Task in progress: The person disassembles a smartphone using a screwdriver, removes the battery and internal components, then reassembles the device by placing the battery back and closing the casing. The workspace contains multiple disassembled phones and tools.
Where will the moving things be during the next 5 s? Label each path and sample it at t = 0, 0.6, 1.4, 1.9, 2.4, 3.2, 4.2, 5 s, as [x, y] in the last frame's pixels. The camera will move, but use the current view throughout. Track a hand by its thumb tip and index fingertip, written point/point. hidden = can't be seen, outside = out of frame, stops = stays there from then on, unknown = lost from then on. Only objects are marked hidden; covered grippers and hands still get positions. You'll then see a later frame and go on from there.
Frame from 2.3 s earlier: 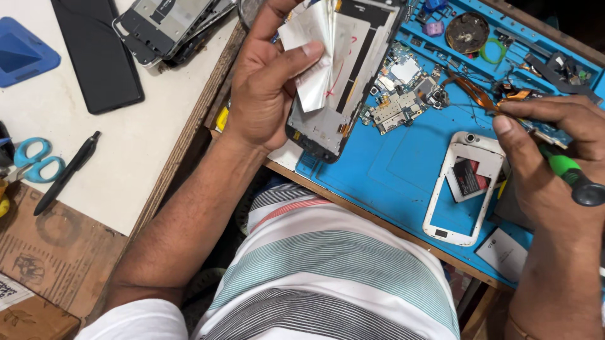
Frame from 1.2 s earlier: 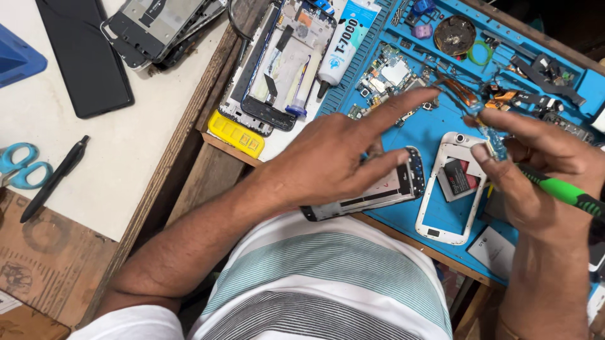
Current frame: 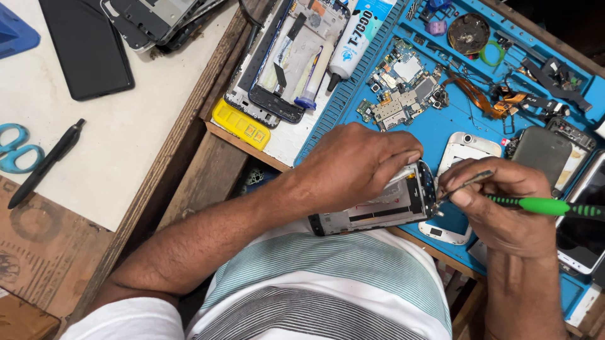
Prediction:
smartphone display chassis with barcode label: [373, 202] [336, 118] [375, 208] [366, 184] [395, 165] [426, 172] [426, 175] [418, 156]
green and black screwdriver: [544, 206] [553, 132] [541, 194] [550, 127] [549, 176] [510, 229] [489, 222] [524, 214]
small blue circuit board strip: [467, 182] [469, 115] [406, 78] stops
left hand: [413, 157]/[413, 155] [331, 50]/[342, 46] [424, 167]/[424, 162] [402, 156]/[404, 132] [410, 147]/[422, 112] [409, 170]/[415, 99] [418, 177]/[430, 114] [388, 143]/[369, 140]
right hand: [458, 199]/[457, 190] [461, 123]/[469, 112] [460, 172]/[464, 156] [504, 111]/[518, 99] [489, 141]/[513, 122] [462, 187]/[492, 136] [432, 190]/[445, 160] [449, 196]/[464, 152]

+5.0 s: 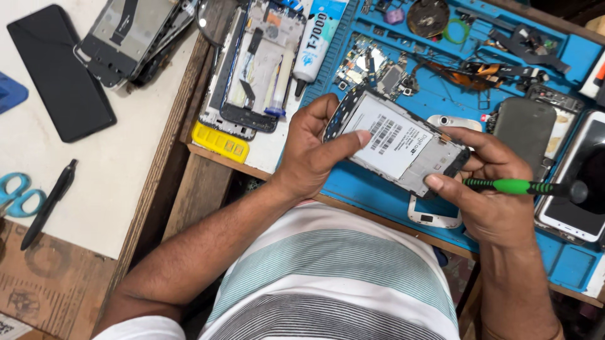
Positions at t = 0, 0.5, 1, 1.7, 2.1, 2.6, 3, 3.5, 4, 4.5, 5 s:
smartphone display chassis with barcode label: [397, 144] [423, 164] [419, 149] [424, 181] [401, 153] [316, 44] [378, 85] [387, 96] [417, 118] [424, 144] [425, 151]
green and black screwdriver: [512, 187] [559, 193] [541, 190] [558, 212] [573, 214] [531, 190] [477, 170] [602, 184] [585, 180] [563, 176] [556, 165]
white phone housing frame: [444, 179] [444, 179] [444, 179] [444, 179] [444, 179] [444, 179] [444, 179] [480, 185] [468, 144] [437, 147] [425, 151]
left hand: [363, 135]/[346, 135] [395, 184]/[394, 160] [384, 153]/[387, 155] [398, 209]/[404, 172] [388, 171]/[391, 153] [286, 72]/[305, 51] [333, 107]/[358, 92] [332, 102]/[372, 102] [360, 114]/[407, 117] [376, 130]/[420, 140] [379, 134]/[421, 132]
right hand: [435, 179]/[445, 132] [476, 159]/[495, 136] [470, 161]/[485, 124] [481, 192]/[490, 172] [504, 168]/[538, 151] [486, 150]/[510, 133] [446, 143]/[466, 109] [519, 169]/[533, 154] [540, 140]/[538, 118] [499, 132]/[516, 109] [488, 132]/[502, 116]

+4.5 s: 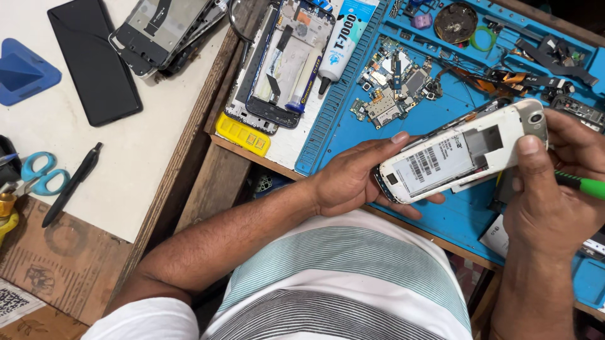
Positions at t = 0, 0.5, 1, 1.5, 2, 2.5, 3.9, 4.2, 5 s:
smartphone display chassis with barcode label: [446, 149] [447, 156] [445, 161] [451, 168] [447, 185] [430, 175] [428, 200] [427, 199] [416, 187]
green and black screwdriver: [592, 188] [584, 177] [603, 178] [579, 196] [580, 216] [561, 206] [553, 249] [545, 254] [465, 254]
white phone housing frame: [463, 151] [446, 155] [463, 159] [469, 171] [468, 188] [461, 173] [465, 205] [462, 205] [446, 188]
left hand: [399, 132]/[441, 145] [402, 136]/[443, 138] [417, 178]/[438, 143] [426, 194]/[444, 165] [423, 203]/[443, 185] [417, 166]/[421, 160] [422, 213]/[439, 197] [417, 213]/[433, 197] [412, 201]/[422, 184]
right hand: [526, 140]/[544, 119] [514, 140]/[529, 125] [512, 147]/[529, 120] [494, 169]/[504, 143] [497, 192]/[503, 173] [486, 194]/[493, 168] [462, 216]/[475, 198] [461, 212]/[475, 198] [420, 195]/[435, 187]

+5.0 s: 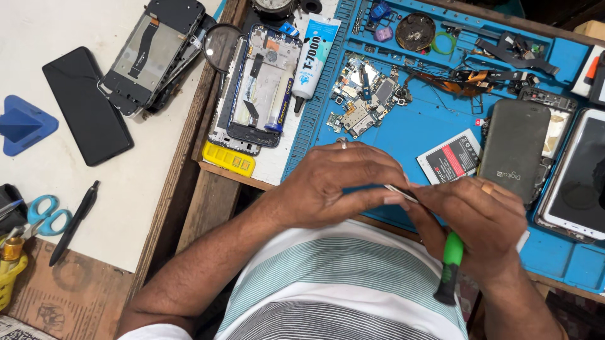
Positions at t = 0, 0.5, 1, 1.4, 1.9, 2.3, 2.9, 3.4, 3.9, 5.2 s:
smartphone display chassis with barcode label: [397, 190] [417, 162] [415, 180] [407, 183] [391, 188] [394, 194] [384, 173] [357, 154] [351, 156] [380, 181]
green and black screwdriver: [453, 251] [510, 212] [491, 216] [492, 219] [489, 200] [471, 201] [457, 194] [435, 194] [447, 188] [459, 180]
white phone housing frame: [397, 192] [419, 165] [416, 183] [412, 186] [391, 188] [394, 194] [384, 173] [357, 154] [351, 156] [380, 181]
left hand: [392, 204]/[400, 187] [360, 149]/[372, 141] [396, 187]/[397, 174] [398, 194]/[406, 175] [381, 180]/[387, 164] [388, 175]/[390, 168] [361, 136]/[374, 130] [345, 114]/[350, 105] [339, 113]/[338, 117] [371, 154]/[360, 170]
right hand: [404, 197]/[416, 189] [438, 182]/[449, 166] [421, 195]/[429, 176] [420, 200]/[433, 177] [433, 180]/[427, 172] [421, 182]/[411, 173] [418, 166]/[405, 165] [394, 175]/[389, 174] [413, 164]/[397, 170] [422, 158]/[419, 178]

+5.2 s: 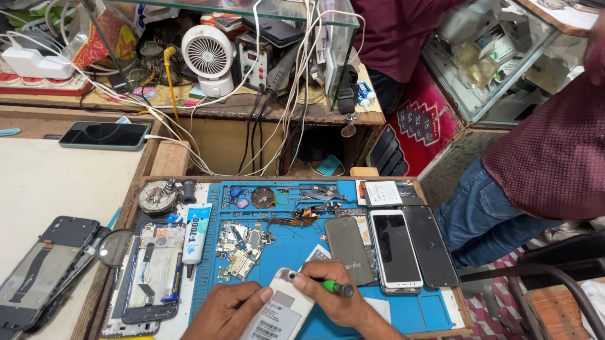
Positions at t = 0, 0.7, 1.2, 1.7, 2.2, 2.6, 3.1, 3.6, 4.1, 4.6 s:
smartphone display chassis with barcode label: [280, 312] [274, 284] [302, 251] [329, 274] [318, 257] [309, 255] [315, 265] [315, 266] [305, 266] [241, 239]
green and black screwdriver: [330, 285] [328, 278] [352, 265] [360, 258] [368, 254] [368, 269] [345, 284] [374, 262] [327, 225] [373, 291]
white phone housing frame: [280, 312] [274, 284] [302, 251] [329, 274] [318, 259] [308, 256] [312, 263] [311, 261] [300, 263] [240, 238]
left hand: [265, 292]/[265, 310] [257, 275]/[272, 284] [262, 278]/[270, 303] [276, 291]/[294, 317] [275, 286]/[289, 269] [272, 289]/[284, 275] [286, 289]/[293, 291] [288, 289]/[292, 285] [281, 294]/[288, 274] [220, 288]/[222, 263]
right hand: [298, 280]/[307, 296] [294, 272]/[295, 284] [319, 259]/[316, 259] [333, 263]/[326, 240] [334, 241]/[333, 233] [328, 247]/[337, 229] [310, 268]/[313, 256] [333, 247]/[336, 231] [291, 228]/[295, 216] [338, 290]/[338, 268]

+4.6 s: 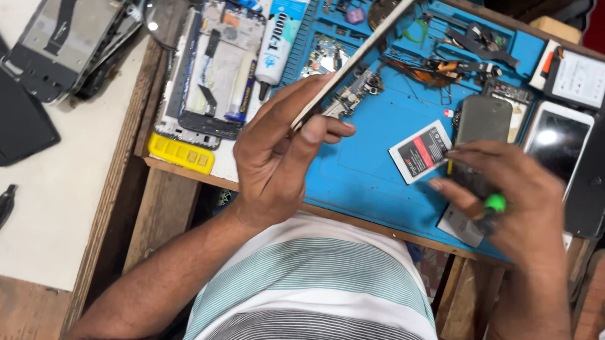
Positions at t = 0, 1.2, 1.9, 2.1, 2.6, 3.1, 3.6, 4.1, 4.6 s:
smartphone display chassis with barcode label: [352, 64] [372, 182] [332, 161] [348, 167] [353, 170] [347, 172] [353, 175] [387, 131] [387, 132]
green and black screwdriver: [494, 204] [492, 214] [474, 202] [484, 200] hidden hidden hidden hidden [524, 231]
white phone housing frame: [350, 62] [372, 182] [332, 161] [348, 167] [353, 170] [347, 172] [353, 175] [387, 131] [387, 132]
red, black and white battery: [422, 151] [422, 151] [422, 151] [422, 151] [422, 151] [451, 140] [442, 141] stops
yellow and black screwdriver: [451, 162] [451, 162] [458, 158] [466, 160] [585, 158] [593, 166] [583, 164] [550, 179] [467, 188]
left hand: [317, 129]/[326, 92] [333, 200]/[329, 171] [319, 173]/[322, 123] [329, 201]/[330, 147] [388, 196]/[399, 148] [436, 171]/[439, 158] [328, 234]/[348, 194] [354, 192]/[368, 180] [372, 221]/[376, 193]
right hand: [440, 182]/[456, 157] [427, 186]/[443, 153] [441, 180]/[470, 168] [458, 167]/[476, 164] [589, 196]/[555, 205] [595, 202]/[553, 207] [589, 206]/[555, 213] [564, 194]/[547, 190] [478, 184]/[468, 180]

